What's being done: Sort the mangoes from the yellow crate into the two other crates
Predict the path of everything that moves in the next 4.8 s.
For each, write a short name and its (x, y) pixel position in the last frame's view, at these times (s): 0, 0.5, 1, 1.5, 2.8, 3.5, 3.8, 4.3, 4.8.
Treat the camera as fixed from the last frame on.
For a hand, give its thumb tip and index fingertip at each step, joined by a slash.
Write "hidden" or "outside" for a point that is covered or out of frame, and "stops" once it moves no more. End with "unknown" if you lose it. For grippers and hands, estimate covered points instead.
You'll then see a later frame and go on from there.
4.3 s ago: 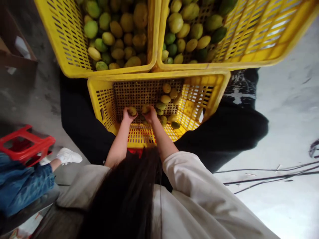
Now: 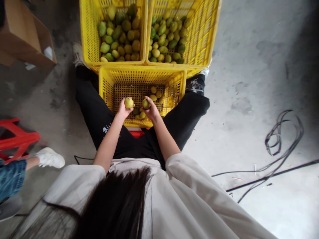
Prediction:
left hand: (124, 95)/(131, 96) (134, 100)/(133, 99) (129, 95)/(130, 98) (131, 97)/(133, 98) (129, 92)/(130, 98) (132, 96)/(133, 97) (131, 92)/(131, 95) (132, 97)/(131, 98) (128, 95)/(131, 97)

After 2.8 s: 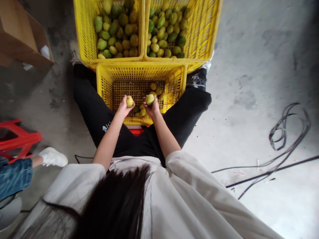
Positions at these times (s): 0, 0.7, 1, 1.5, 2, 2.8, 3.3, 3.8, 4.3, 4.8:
left hand: (127, 90)/(129, 96) (131, 94)/(132, 95) (130, 90)/(130, 92) (131, 94)/(130, 96) (127, 93)/(130, 95) (132, 93)/(131, 97) (127, 96)/(131, 94) (132, 91)/(131, 96) stops
right hand: (152, 90)/(148, 95) (147, 92)/(146, 93) (145, 91)/(145, 95) (146, 93)/(145, 95) (145, 91)/(146, 95) (148, 93)/(148, 94) (148, 91)/(145, 94) (148, 91)/(145, 94) (148, 89)/(143, 96) (147, 87)/(143, 94)

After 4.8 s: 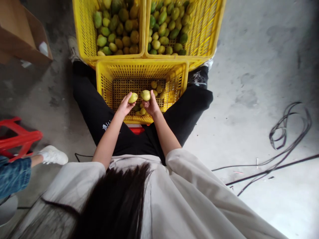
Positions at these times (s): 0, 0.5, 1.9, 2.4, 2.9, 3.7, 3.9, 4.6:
left hand: (132, 89)/(132, 92) (135, 89)/(134, 93) (130, 92)/(130, 94) (131, 94)/(132, 94) (133, 89)/(132, 94) (131, 90)/(134, 96) (128, 94)/(133, 97) (133, 96)/(134, 96)
right hand: (147, 85)/(144, 93) (145, 91)/(145, 91) (144, 92)/(144, 91) (143, 87)/(142, 93) (145, 91)/(144, 94) (149, 88)/(144, 94) (146, 92)/(143, 93) (144, 92)/(144, 90)

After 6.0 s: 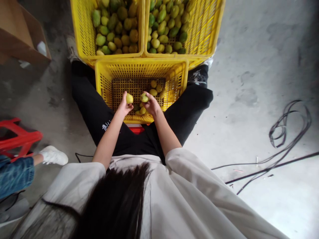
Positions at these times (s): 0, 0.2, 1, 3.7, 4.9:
left hand: (127, 85)/(130, 95) (129, 89)/(131, 94) (132, 92)/(130, 95) (132, 93)/(130, 94) (129, 89)/(129, 94)

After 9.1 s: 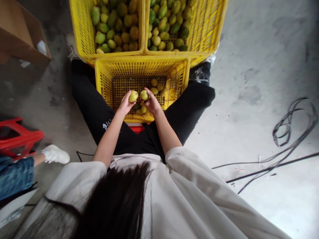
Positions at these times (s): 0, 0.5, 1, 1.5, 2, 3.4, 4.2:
yellow-green mango: (144, 95) (146, 97) (149, 96) (149, 96) (151, 95) (149, 97) (145, 97)
left hand: (131, 88)/(133, 91) (135, 90)/(134, 93) (127, 87)/(129, 91) (131, 87)/(130, 92) (122, 87)/(128, 88) (125, 85)/(129, 89) (131, 91)/(128, 93)
right hand: (145, 89)/(144, 88) (147, 90)/(147, 89) (150, 88)/(149, 91) (149, 88)/(149, 89) (153, 86)/(151, 88) (149, 89)/(149, 91) (147, 88)/(147, 91)

